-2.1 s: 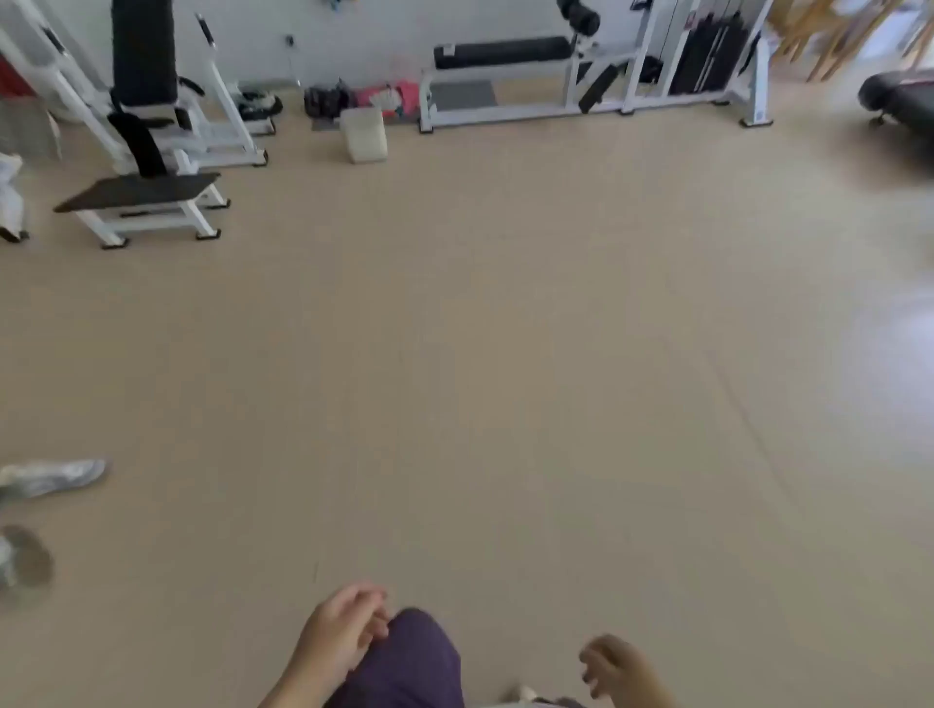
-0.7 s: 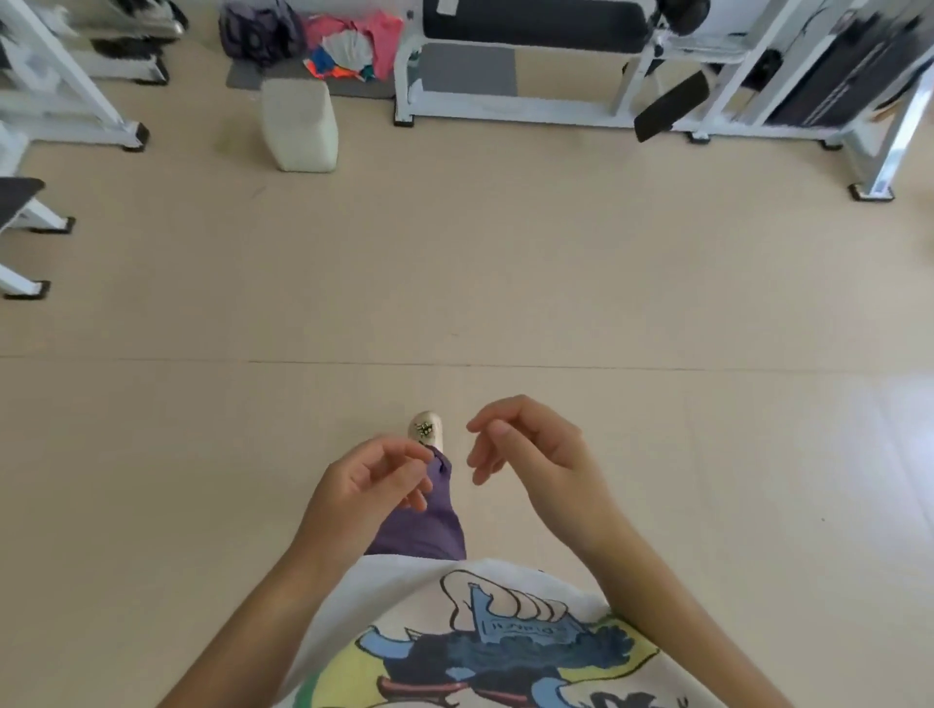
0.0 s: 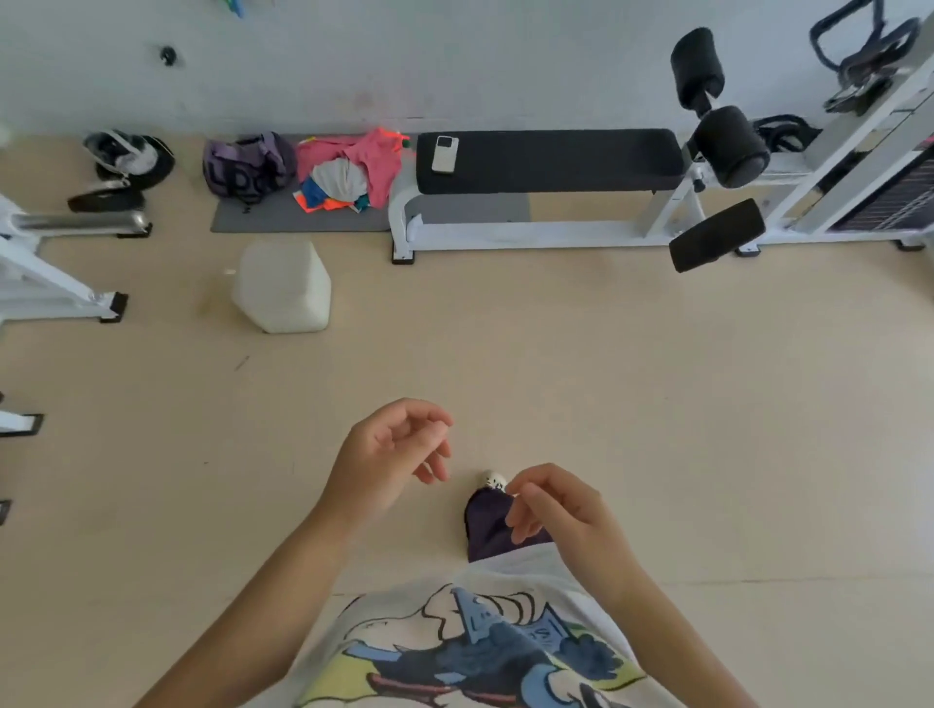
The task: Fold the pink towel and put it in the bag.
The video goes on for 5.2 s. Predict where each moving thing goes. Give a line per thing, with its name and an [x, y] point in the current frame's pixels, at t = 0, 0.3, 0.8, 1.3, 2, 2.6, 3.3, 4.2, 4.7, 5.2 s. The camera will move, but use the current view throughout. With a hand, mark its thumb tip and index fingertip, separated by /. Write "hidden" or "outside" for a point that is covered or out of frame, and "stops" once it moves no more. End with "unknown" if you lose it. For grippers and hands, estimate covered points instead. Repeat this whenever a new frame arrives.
pink towel: [376, 161] [376, 161] [376, 161] [376, 161] [376, 161] [373, 153] [259, 122] [275, 103] [288, 115] [284, 115]
left hand: [441, 430]/[452, 431] [383, 260]/[396, 251] [307, 39]/[316, 35] outside outside [341, 157]/[342, 158] [252, 65]/[251, 69] [267, 74]/[268, 77] [266, 92]/[269, 90] [258, 94]/[261, 95]
right hand: [528, 491]/[511, 497] [456, 217]/[442, 227] [372, 51]/[360, 51] outside outside/[269, 0] [343, 155]/[348, 158] [267, 79]/[270, 82] [270, 80]/[269, 72] [267, 84]/[266, 83] [268, 83]/[271, 86]

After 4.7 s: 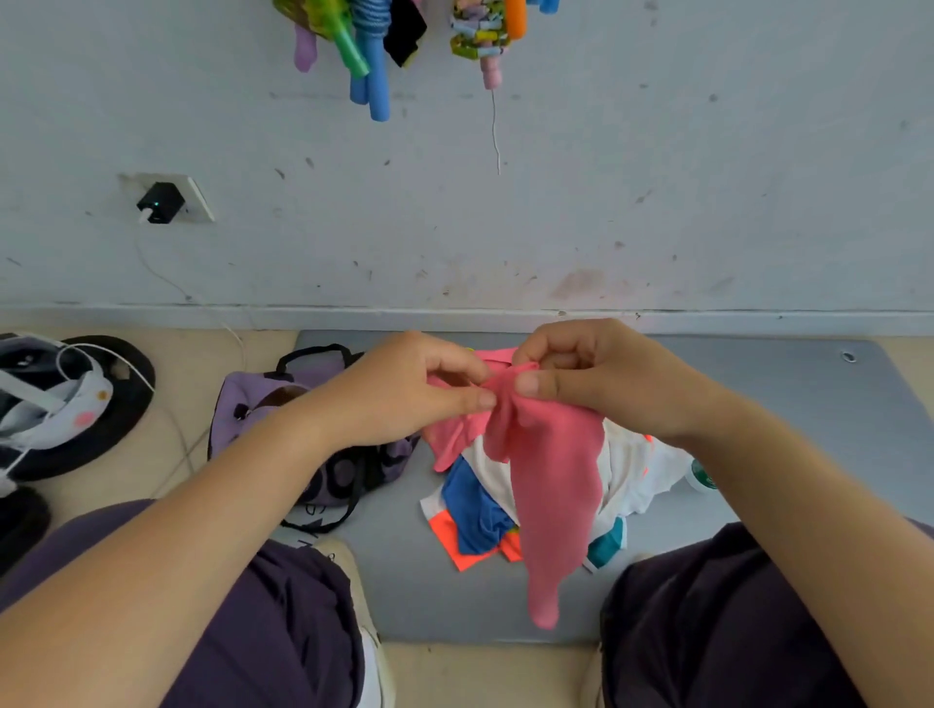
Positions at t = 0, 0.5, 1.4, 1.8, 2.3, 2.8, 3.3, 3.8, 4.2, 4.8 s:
pink towel: [547, 460] [525, 450] [463, 415] [480, 456] [479, 460] [510, 457] [490, 435] [499, 466] [471, 435] [504, 472]
left hand: [493, 400]/[507, 391] [451, 403]/[460, 402] [395, 268]/[395, 283] [466, 322]/[459, 352] [511, 374]/[481, 399] [530, 406]/[531, 403] [464, 392]/[473, 331] [475, 385]/[471, 385] [475, 367]/[468, 364] [492, 374]/[490, 376]
right hand: [517, 382]/[514, 379] [520, 377]/[522, 380] [525, 376]/[525, 388] [520, 375]/[506, 376] [510, 380]/[496, 381] [509, 386]/[495, 393] [524, 376]/[507, 338] [527, 383]/[526, 388] [514, 404]/[500, 379] [501, 386]/[502, 384]

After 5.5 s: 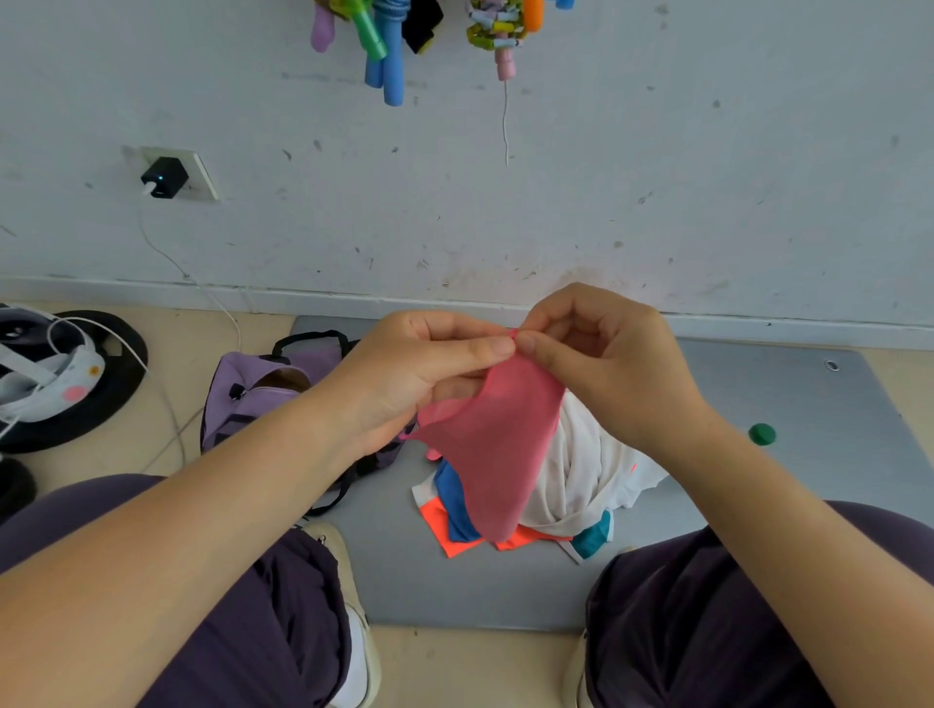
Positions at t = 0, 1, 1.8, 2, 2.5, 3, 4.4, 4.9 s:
pink towel: [499, 431] [506, 430] [497, 364] [495, 364] [476, 366] [479, 441] [482, 376] [513, 389]
left hand: [518, 355]/[519, 343] [475, 340]/[480, 348] [403, 306]/[404, 306] [390, 272]/[380, 283] [379, 262]/[379, 264] [494, 338]/[502, 334] [442, 305]/[447, 302] [432, 303]/[438, 301]
right hand: [521, 336]/[523, 339] [516, 375]/[517, 377] [608, 323]/[610, 320] [602, 314]/[631, 326] [594, 313]/[609, 316] [516, 366]/[507, 367] [548, 354]/[561, 354] [580, 325]/[584, 320]

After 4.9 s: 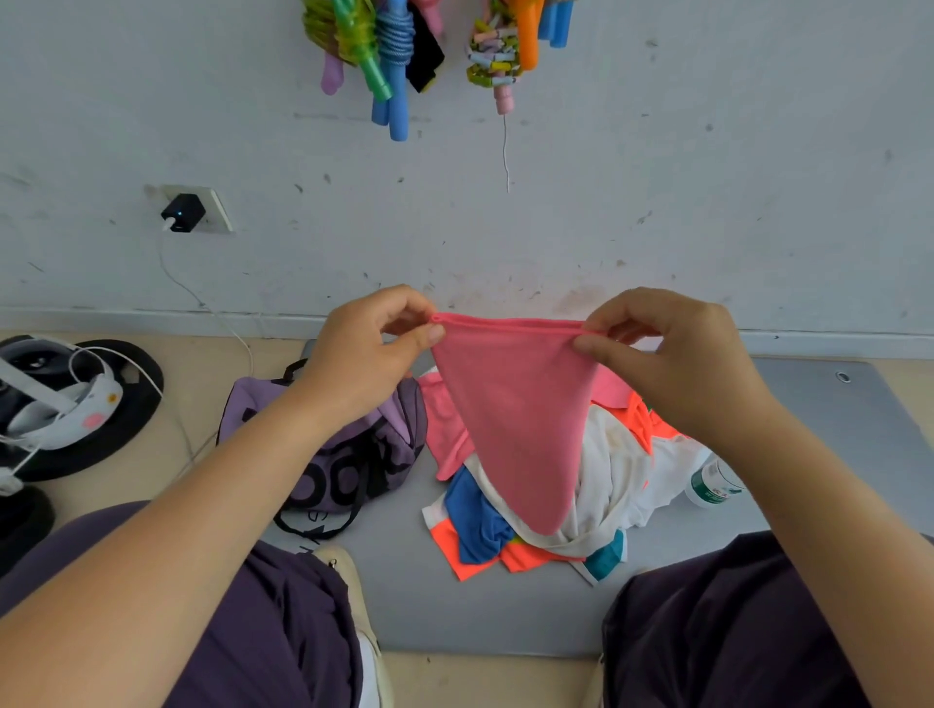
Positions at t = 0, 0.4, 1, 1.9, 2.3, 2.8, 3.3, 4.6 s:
pink towel: [518, 409] [496, 396] [505, 401] [491, 384] [498, 426] [525, 406] [589, 424] [539, 297]
left hand: [439, 327]/[444, 325] [454, 318]/[452, 327] [474, 336]/[494, 329] [450, 349]/[450, 306] [443, 345]/[433, 282] [442, 313]/[433, 311] [508, 337]/[526, 333] [453, 271]/[435, 259]
right hand: [581, 345]/[585, 340] [578, 361]/[569, 356] [579, 313]/[538, 338] [555, 352]/[550, 313] [585, 353]/[581, 300] [632, 316]/[638, 310] [705, 215]/[670, 238] [578, 240]/[615, 283]

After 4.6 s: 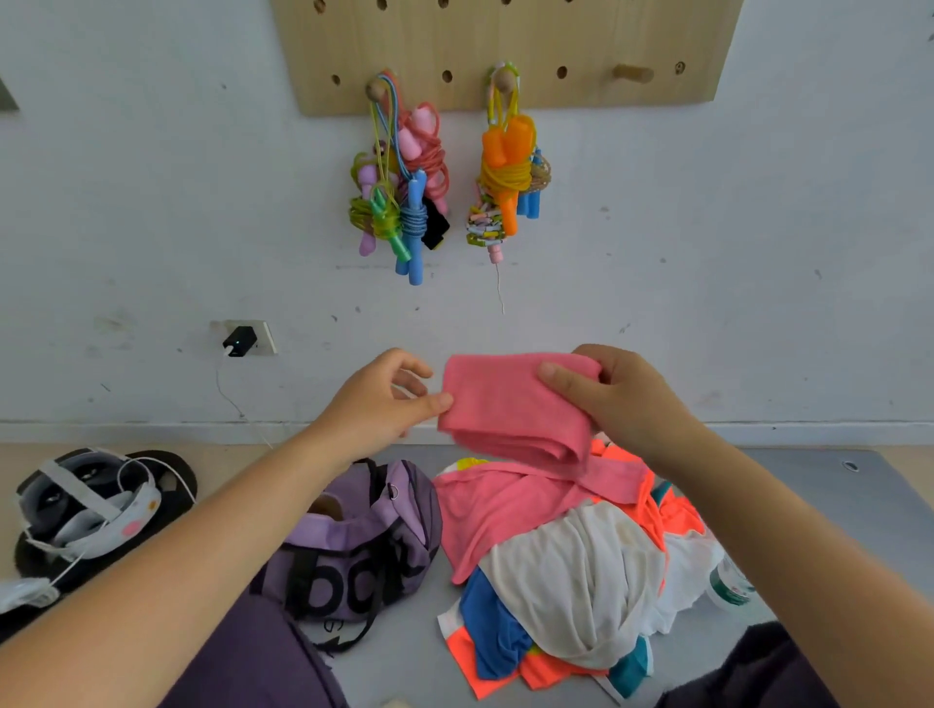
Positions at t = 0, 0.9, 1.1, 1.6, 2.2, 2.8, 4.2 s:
pink towel: [518, 406] [394, 442] [356, 457] [409, 458] [344, 472] [357, 514] [326, 523]
purple duffel bag: [353, 547] [353, 547] [339, 550] [387, 528] [391, 531] [394, 540] [384, 543]
left hand: [454, 389]/[442, 380] [360, 481]/[353, 495] [336, 500]/[322, 529] [339, 513]/[318, 493] [342, 524]/[322, 488] [345, 543]/[332, 514] [336, 526]/[321, 513]
right hand: [540, 366]/[572, 394] [398, 447]/[400, 453] [358, 467]/[361, 470] [422, 457]/[429, 447] [351, 487]/[360, 468] [358, 531]/[373, 532] [408, 486]/[447, 488]

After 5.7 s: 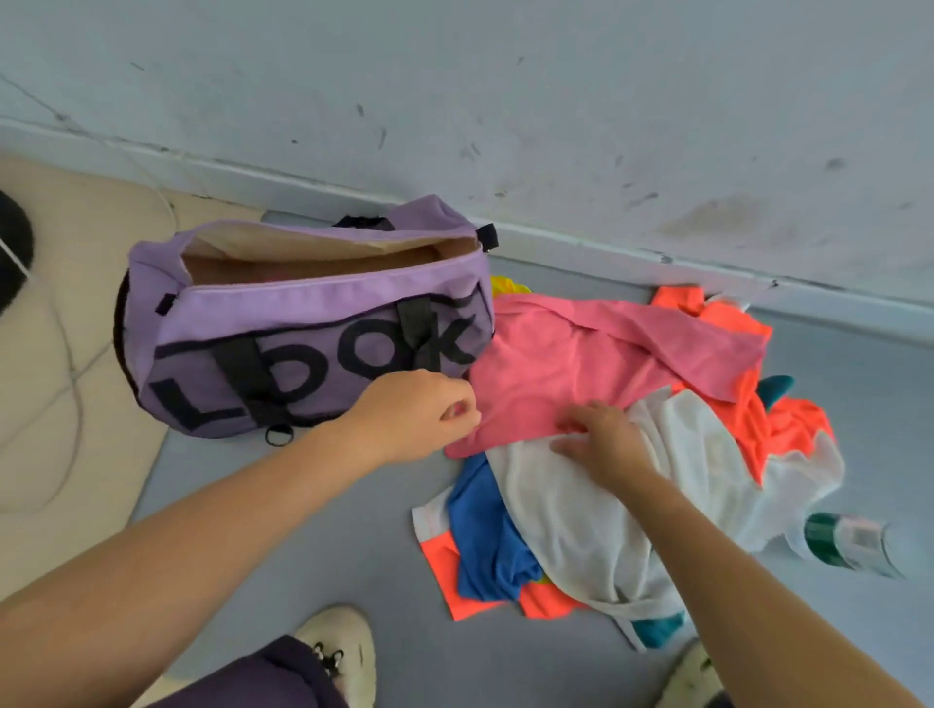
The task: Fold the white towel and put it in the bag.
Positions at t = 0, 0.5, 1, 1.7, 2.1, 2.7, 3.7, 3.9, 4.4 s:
pink towel: [576, 362] [595, 352] [592, 403] hidden outside [684, 684] outside outside outside
left hand: [477, 408]/[465, 412] [520, 437]/[524, 408] [582, 378]/[579, 397] unknown
right hand: [555, 447]/[562, 430] [546, 420]/[550, 413] [612, 390]/[623, 408] unknown

